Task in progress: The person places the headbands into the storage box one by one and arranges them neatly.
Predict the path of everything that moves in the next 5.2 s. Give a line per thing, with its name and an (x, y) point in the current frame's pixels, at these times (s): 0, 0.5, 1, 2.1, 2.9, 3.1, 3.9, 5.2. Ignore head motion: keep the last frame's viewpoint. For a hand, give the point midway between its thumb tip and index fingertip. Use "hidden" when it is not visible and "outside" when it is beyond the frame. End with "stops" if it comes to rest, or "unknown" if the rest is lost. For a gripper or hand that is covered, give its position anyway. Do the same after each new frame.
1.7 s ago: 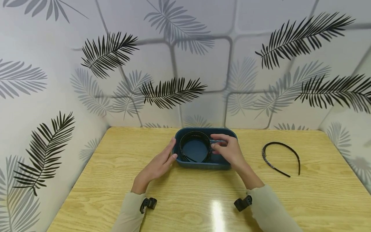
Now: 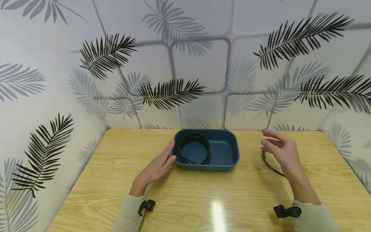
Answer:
thin black headband: (281, 159) (281, 159) (281, 159) (281, 159) (280, 158) (281, 158) (273, 156) (263, 146)
right hand: (255, 135) (271, 136) (283, 139) (283, 150) (284, 151) (285, 151) (278, 149) (272, 142)

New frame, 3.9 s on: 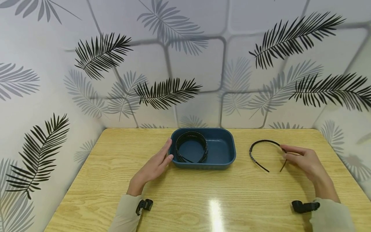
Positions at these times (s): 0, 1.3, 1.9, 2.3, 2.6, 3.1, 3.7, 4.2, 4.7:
thin black headband: (268, 154) (258, 144) (251, 142) (243, 143) (236, 145) (229, 148) (215, 144) (196, 144) (191, 145)
right hand: (273, 147) (268, 140) (260, 137) (253, 138) (247, 139) (240, 141) (227, 137) (210, 135) (204, 137)

